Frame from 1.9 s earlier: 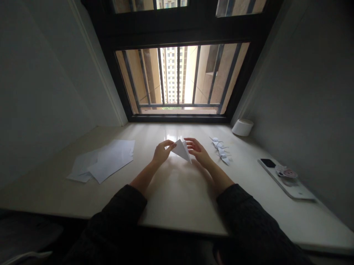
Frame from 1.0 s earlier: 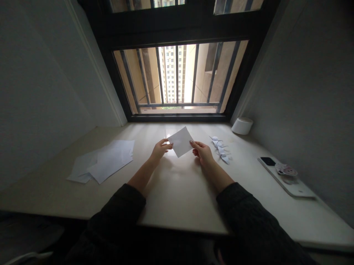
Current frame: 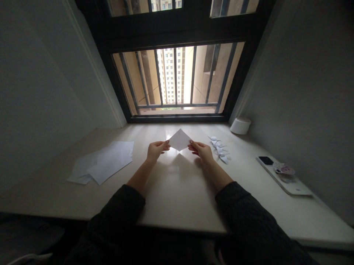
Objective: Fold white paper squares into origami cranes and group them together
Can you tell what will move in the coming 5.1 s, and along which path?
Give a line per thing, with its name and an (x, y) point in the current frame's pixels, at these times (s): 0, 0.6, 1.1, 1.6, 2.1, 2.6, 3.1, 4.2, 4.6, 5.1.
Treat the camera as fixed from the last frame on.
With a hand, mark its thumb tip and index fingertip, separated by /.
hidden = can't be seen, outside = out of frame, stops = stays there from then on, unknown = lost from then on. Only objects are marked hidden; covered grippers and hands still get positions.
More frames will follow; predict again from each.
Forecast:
small white paper square: (180, 140) (181, 137) (178, 142) (180, 146) (181, 147) (180, 148) (180, 149) (182, 145) stops
left hand: (169, 140)/(169, 145) (170, 141)/(169, 142) (174, 142)/(175, 139) (179, 147)/(177, 141) (180, 148)/(179, 140) (178, 146)/(177, 140) (178, 146)/(178, 141) (176, 144)/(176, 143) stops
right hand: (191, 141)/(191, 144) (192, 139)/(193, 142) (188, 142)/(190, 145) (184, 146)/(184, 139) (184, 146)/(184, 140) (184, 146)/(184, 141) (183, 147)/(183, 142) (180, 147)/(180, 147) (181, 147)/(180, 147) (179, 148)/(182, 153)

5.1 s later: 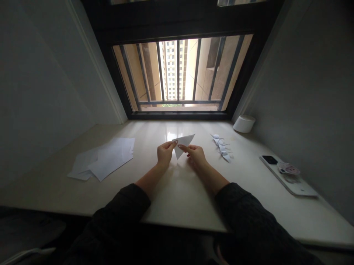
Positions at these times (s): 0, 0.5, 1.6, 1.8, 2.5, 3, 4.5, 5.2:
left hand: (177, 141)/(178, 143) (176, 141)/(176, 143) (183, 148)/(182, 148) (182, 148)/(182, 148) (182, 147)/(180, 149) (180, 147)/(178, 150) (178, 148)/(175, 150) (180, 144)/(179, 145)
right hand: (181, 146)/(183, 151) (181, 147)/(183, 151) (193, 138)/(193, 142) (193, 138)/(194, 141) (193, 140)/(195, 144) (193, 141)/(196, 146) (184, 149)/(185, 148) (181, 147)/(180, 151)

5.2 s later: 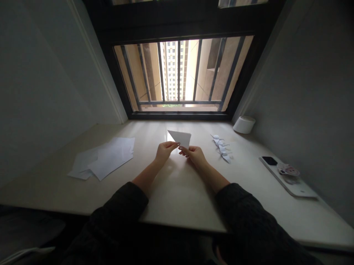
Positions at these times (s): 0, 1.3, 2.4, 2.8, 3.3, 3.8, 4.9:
left hand: (180, 144)/(179, 145) (173, 139)/(171, 144) (176, 142)/(175, 137) (173, 141)/(173, 140) (175, 143)/(176, 145) (178, 142)/(178, 147) (169, 135)/(171, 133)
right hand: (181, 147)/(180, 151) (190, 143)/(190, 146) (187, 144)/(188, 149) (194, 137)/(187, 145) (194, 140)/(192, 143) (189, 142)/(188, 144) (189, 141)/(187, 143)

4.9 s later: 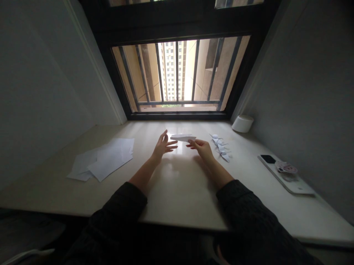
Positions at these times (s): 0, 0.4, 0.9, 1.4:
left hand: (168, 135)/(171, 133) (175, 140)/(172, 144) (177, 141)/(174, 139) (176, 141)/(174, 139)

